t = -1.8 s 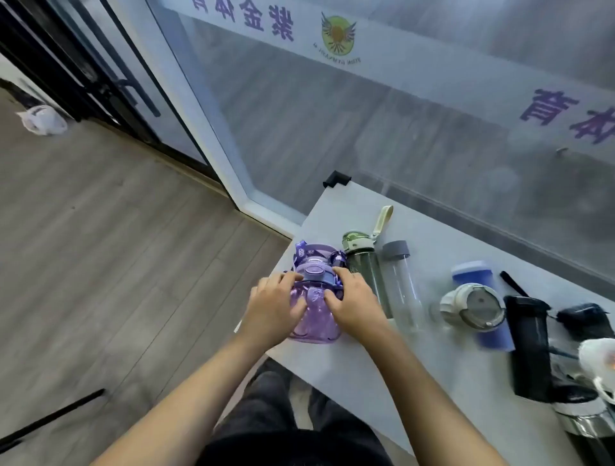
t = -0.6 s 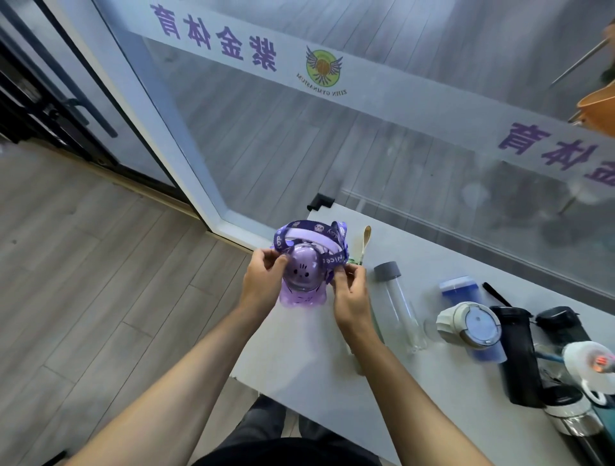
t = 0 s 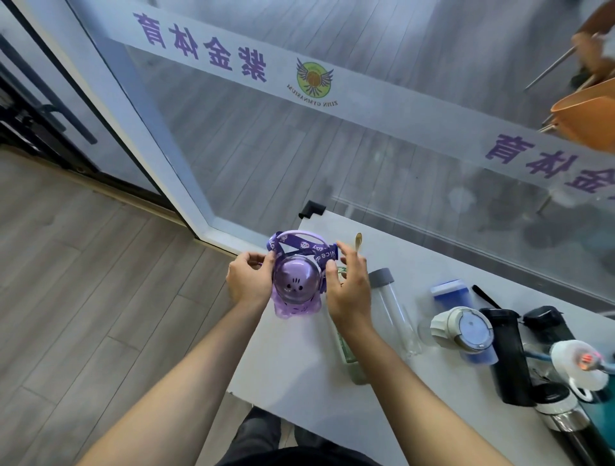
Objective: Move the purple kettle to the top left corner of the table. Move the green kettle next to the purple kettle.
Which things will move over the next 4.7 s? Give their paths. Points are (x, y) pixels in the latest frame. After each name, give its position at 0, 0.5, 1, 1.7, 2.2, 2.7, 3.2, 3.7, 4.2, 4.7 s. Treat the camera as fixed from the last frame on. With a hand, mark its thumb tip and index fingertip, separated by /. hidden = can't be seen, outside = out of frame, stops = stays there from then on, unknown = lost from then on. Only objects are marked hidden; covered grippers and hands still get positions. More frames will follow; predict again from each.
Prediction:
purple kettle with strap: (297, 277) (296, 277) (321, 230) (337, 213) (334, 218) stops
green bottle with loop strap: (348, 346) (348, 346) (348, 346) (348, 346) (348, 346) (351, 315) (361, 320) (370, 364) (423, 288) (448, 233)
left hand: (273, 251)/(269, 263) (278, 270)/(277, 256) (308, 221)/(307, 209) (327, 201)/(328, 189) (309, 249)/(303, 237) (322, 285)/(324, 274) (325, 295)/(338, 274) (337, 320)/(351, 298) (341, 304)/(351, 281) (396, 306)/(404, 282)
right hand: (332, 263)/(336, 247) (310, 276)/(321, 260) (330, 228)/(341, 218) (345, 206)/(358, 203) (348, 243)/(364, 239) (337, 280)/(352, 273) (336, 286)/(366, 262) (356, 337)/(387, 307) (408, 276)/(442, 243) (426, 229)/(446, 199)

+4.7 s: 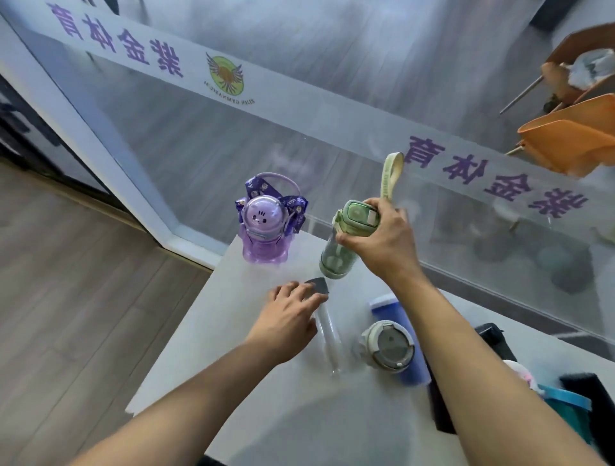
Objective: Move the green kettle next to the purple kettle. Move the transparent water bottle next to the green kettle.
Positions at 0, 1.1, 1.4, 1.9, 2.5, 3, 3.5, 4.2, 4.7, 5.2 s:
green bottle with loop strap: (347, 238) (351, 244) (351, 246) (351, 249) (351, 249) (370, 232) (361, 247) (358, 240) stops
transparent bottle with gray cap: (327, 326) (309, 324) (309, 325) (316, 324) (376, 305) (440, 264) (414, 271) (406, 281) (401, 280) (391, 272)
left hand: (314, 319)/(326, 293) (320, 359)/(322, 333) (308, 363)/(313, 315) (302, 367)/(299, 303) (353, 341)/(354, 286) (369, 259)/(381, 215) (357, 250)/(369, 216) (364, 281)/(374, 239) (398, 343)/(395, 313) (357, 255)/(369, 215)
right hand: (339, 235)/(363, 205) (335, 239)/(364, 212) (333, 241)/(367, 211) (353, 290)/(376, 265) (390, 298)/(421, 273) (446, 261)/(469, 235) (416, 269)/(432, 242) (407, 274)/(422, 246) (400, 275)/(418, 247) (389, 270)/(407, 243)

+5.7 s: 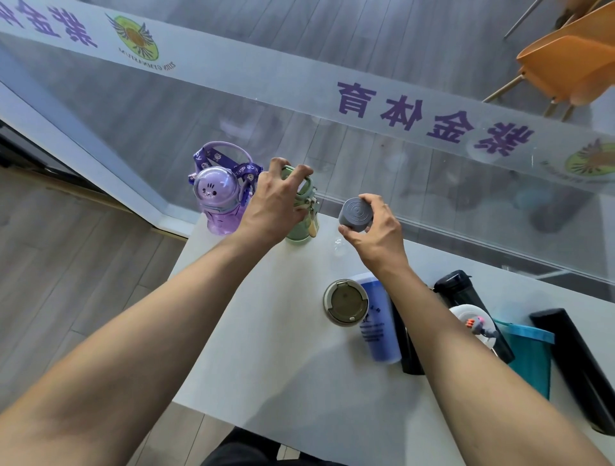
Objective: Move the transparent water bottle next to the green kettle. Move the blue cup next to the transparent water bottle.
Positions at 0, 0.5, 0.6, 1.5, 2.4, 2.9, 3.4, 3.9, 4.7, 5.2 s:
blue cup with white lid: (378, 318) (378, 318) (378, 318) (378, 318) (378, 318) (378, 318) (373, 319) (392, 253) (407, 241) (410, 245)
beige lidded cup: (345, 302) (345, 302) (345, 302) (345, 302) (344, 300) (343, 300) (332, 293) (333, 292) (344, 286) (343, 286)
left hand: (301, 212)/(308, 173) (297, 210)/(306, 172) (297, 210)/(305, 171) (296, 226)/(302, 183) (362, 316)/(373, 287) (358, 328)/(362, 287) (346, 319)/(349, 278) (347, 317)/(349, 277) (359, 309)/(362, 271) (355, 313)/(359, 264)
right hand: (341, 228)/(359, 200) (336, 228)/(353, 200) (338, 228)/(354, 200) (340, 233)/(365, 202) (436, 306)/(451, 282) (399, 283)/(401, 261) (346, 288)/(367, 276) (378, 259)/(396, 221) (394, 253)/(418, 217) (392, 258)/(440, 213)

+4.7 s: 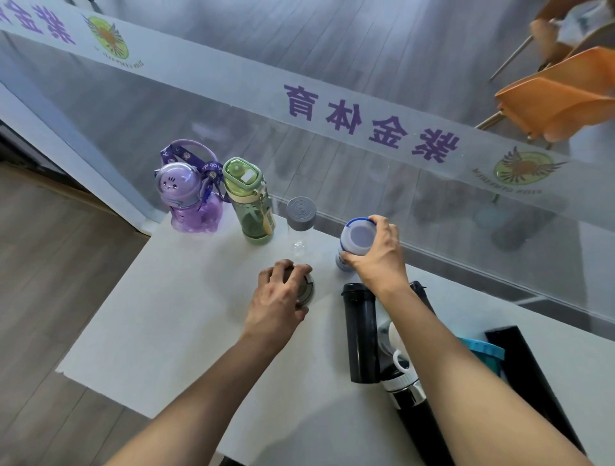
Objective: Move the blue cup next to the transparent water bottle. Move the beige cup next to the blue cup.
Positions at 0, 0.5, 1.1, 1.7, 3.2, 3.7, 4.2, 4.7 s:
beige lidded cup: (298, 288) (295, 288) (315, 294) (403, 290) (465, 270) (433, 273) (425, 276) (424, 278)
smoky dark bottle with black cap: (421, 296) (421, 296) (421, 296) (421, 296) (440, 339) (437, 347) (432, 351) (435, 353)
left hand: (302, 308)/(307, 269) (297, 311)/(305, 262) (318, 322)/(326, 267) (419, 329)/(416, 260) (428, 310)/(420, 300) (421, 323)/(412, 306) (411, 327)/(404, 313) (418, 326)/(406, 322)
right hand: (342, 255)/(368, 221) (339, 259)/(389, 219) (354, 320)/(369, 281) (384, 324)/(417, 269) (449, 289)/(477, 259) (421, 295)/(442, 261) (410, 292)/(435, 263) (417, 297)/(449, 264)

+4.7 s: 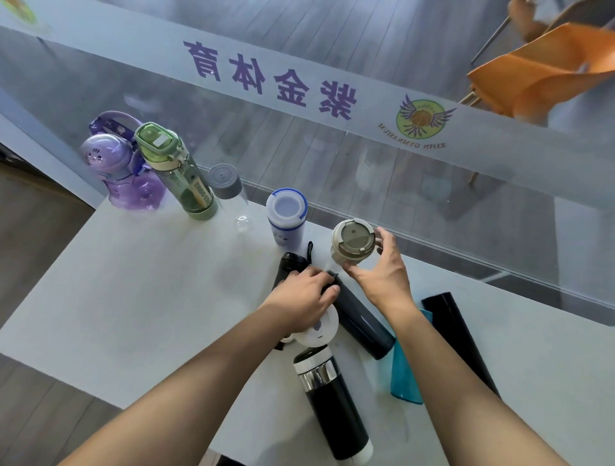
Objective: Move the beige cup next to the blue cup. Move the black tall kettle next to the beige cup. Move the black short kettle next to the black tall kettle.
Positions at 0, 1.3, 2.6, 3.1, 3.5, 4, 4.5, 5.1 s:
tall black flask: (459, 341) (465, 356) (434, 336) (436, 295) (427, 264) (422, 263) stops
short black flask with silver band: (332, 404) (332, 404) (264, 462) (333, 420) (357, 379) (357, 383) (369, 399) (439, 416)
left hand: (335, 288)/(332, 287) (438, 361)/(439, 308) (279, 427)/(254, 385) (349, 406)/(322, 361) (375, 397)/(355, 349) (376, 404)/(349, 351) (381, 429)/(372, 367) (432, 457)/(440, 382)
right hand: (342, 262)/(377, 230) (465, 352)/(473, 324) (414, 335)/(435, 305) (418, 305)/(440, 277) (410, 280)/(433, 256) (406, 281)/(431, 253) (413, 359)/(429, 323) (422, 459)/(446, 390)

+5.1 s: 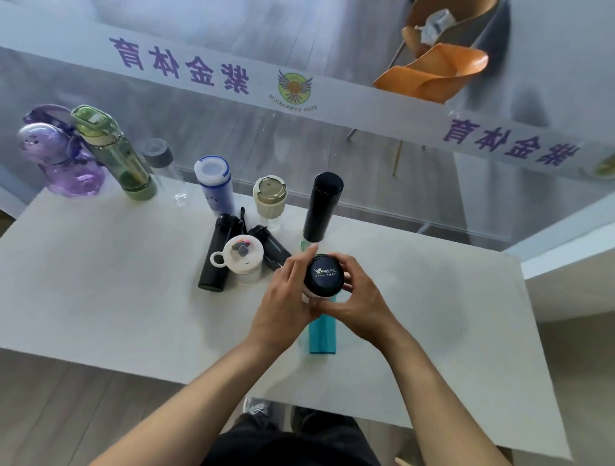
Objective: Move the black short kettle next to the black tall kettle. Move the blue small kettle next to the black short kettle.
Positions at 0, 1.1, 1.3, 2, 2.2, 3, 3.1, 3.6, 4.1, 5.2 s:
short black flask with silver band: (323, 278) (373, 220) (369, 217) stops
small teal-blue bottle: (323, 325) (323, 325) (323, 325) (323, 325) (323, 325) (322, 319) (323, 320) (344, 286) (363, 297) (430, 247)
clear cup with white straw lid: (243, 257) (243, 257) (243, 257) (243, 257) (243, 257) (243, 257) (243, 257) (247, 254) (249, 257) (371, 280)
left hand: (322, 307)/(316, 248) (324, 222)/(336, 187) (323, 225)/(336, 188) (326, 226)/(338, 188) (324, 230)/(338, 189) (298, 305)/(301, 273) (294, 304)/(300, 273) (261, 275)/(252, 228) (252, 280)/(254, 248) (394, 297)/(386, 257)
right hand: (311, 302)/(325, 258) (369, 227)/(381, 202) (364, 225)/(376, 199) (364, 222)/(381, 193) (364, 227)/(384, 198) (310, 285)/(332, 273) (310, 287)/(330, 275) (335, 291)/(362, 258) (355, 307)/(379, 274) (427, 256)/(441, 224)

